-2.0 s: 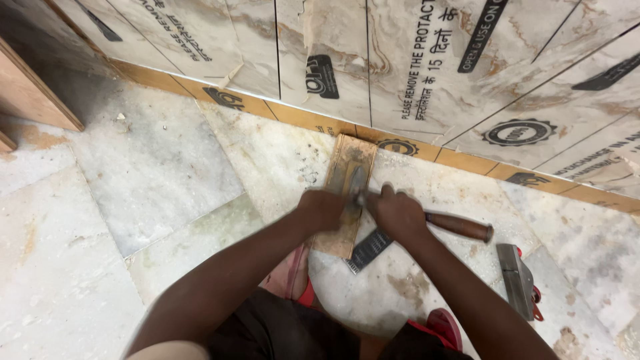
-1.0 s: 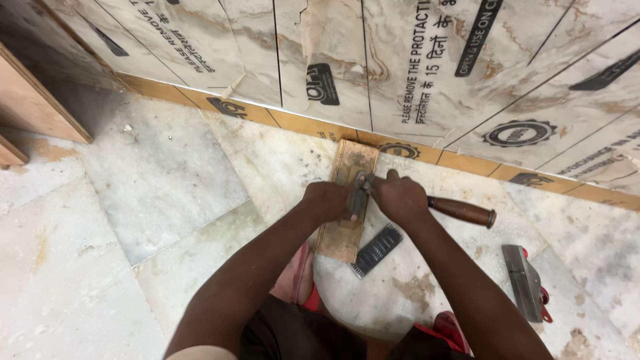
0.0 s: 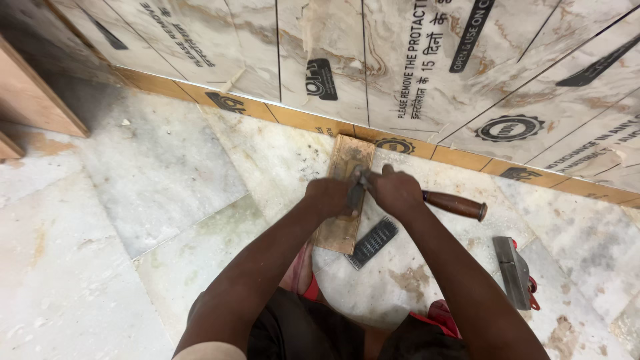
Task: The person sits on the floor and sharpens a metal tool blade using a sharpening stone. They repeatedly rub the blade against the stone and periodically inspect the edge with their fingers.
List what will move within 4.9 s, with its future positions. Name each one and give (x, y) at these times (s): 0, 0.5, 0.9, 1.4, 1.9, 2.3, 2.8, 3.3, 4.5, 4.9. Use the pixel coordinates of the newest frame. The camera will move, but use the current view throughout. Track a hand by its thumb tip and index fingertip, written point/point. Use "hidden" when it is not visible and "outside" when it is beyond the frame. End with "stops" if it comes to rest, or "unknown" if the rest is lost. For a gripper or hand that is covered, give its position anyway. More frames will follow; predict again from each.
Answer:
wide chisel with brown wooden handle: (422, 195) (417, 261) outside outside outside outside outside (433, 311) (421, 214) (422, 216)
left hand: (355, 216)/(357, 171) (358, 259)/(349, 226) outside/(464, 356) outside outside outside outside (418, 303)/(394, 277) (349, 240)/(359, 196) (347, 238)/(352, 207)
right hand: (367, 187)/(365, 173) (413, 230)/(392, 236) (500, 349)/(435, 333) (491, 359)/(429, 350) (480, 345)/(417, 328) (484, 358)/(418, 322) (462, 336)/(409, 303) (425, 301)/(407, 275) (369, 208)/(364, 196) (373, 202)/(365, 190)

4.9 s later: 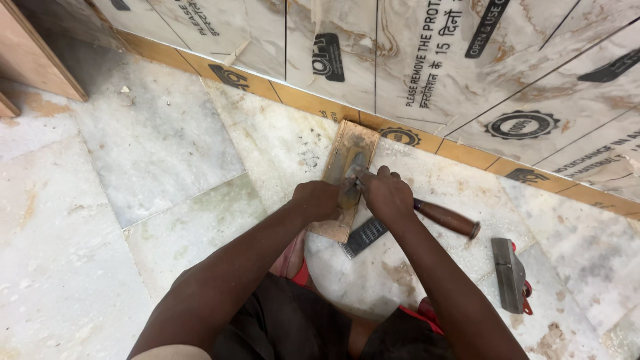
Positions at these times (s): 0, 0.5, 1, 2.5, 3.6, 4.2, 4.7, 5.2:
wide chisel with brown wooden handle: (414, 204) (420, 207) (423, 212) (423, 228) (426, 209) (427, 192) stops
left hand: (336, 220)/(344, 190) (341, 222)/(350, 192) (340, 227)/(348, 198) (345, 241)/(361, 198) (348, 221)/(361, 186) (360, 202)/(363, 175) (355, 201)/(363, 168) (353, 203)/(365, 165)
right hand: (365, 186)/(358, 173) (365, 194)/(361, 182) (371, 198)/(364, 184) (370, 210)/(367, 195) (379, 191)/(374, 180) (378, 172)/(378, 164) stops

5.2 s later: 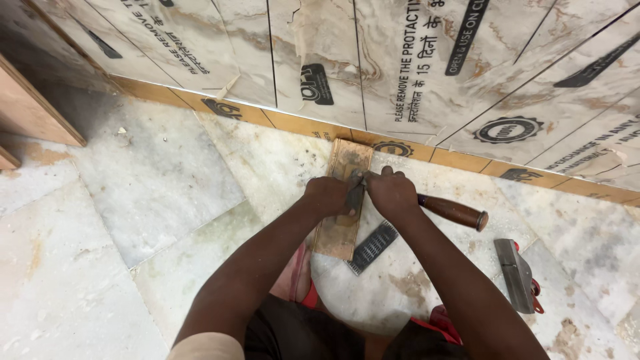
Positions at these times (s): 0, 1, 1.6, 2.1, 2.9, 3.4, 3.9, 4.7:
wide chisel with brown wooden handle: (421, 200) (422, 196) (438, 182) (438, 283) (424, 291) stops
left hand: (352, 215)/(359, 177) (353, 218)/(358, 176) (370, 182)/(375, 158) (440, 244)/(439, 239) (419, 249)/(421, 248) (415, 247)/(411, 251) (420, 250)/(406, 251) (436, 267)/(431, 253)
right hand: (375, 185)/(370, 176) (372, 184)/(367, 175) (388, 167)/(386, 156) (466, 250)/(426, 247) (454, 262)/(412, 259) (447, 264)/(409, 259) (441, 266)/(404, 263) (451, 267)/(411, 263)

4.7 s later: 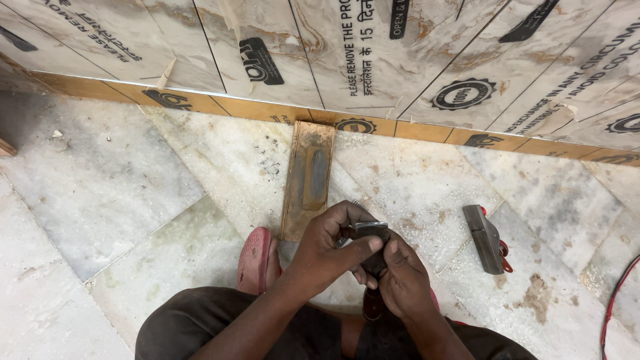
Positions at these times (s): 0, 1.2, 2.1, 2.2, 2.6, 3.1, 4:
wide chisel with brown wooden handle: (373, 266) (383, 235) (376, 195) (374, 192) (376, 195) (376, 192) (374, 188)
left hand: (376, 240)/(373, 227) (317, 176)/(309, 170) (310, 187)/(281, 143) (310, 184)/(283, 139) (314, 180)/(291, 137) (316, 179)/(290, 134) (315, 172)/(284, 127)
right hand: (396, 238)/(361, 240) (346, 223)/(349, 201) (320, 194)/(313, 184) (318, 191)/(310, 178) (325, 188)/(317, 176) (322, 185)/(316, 173) (323, 178)/(316, 170)

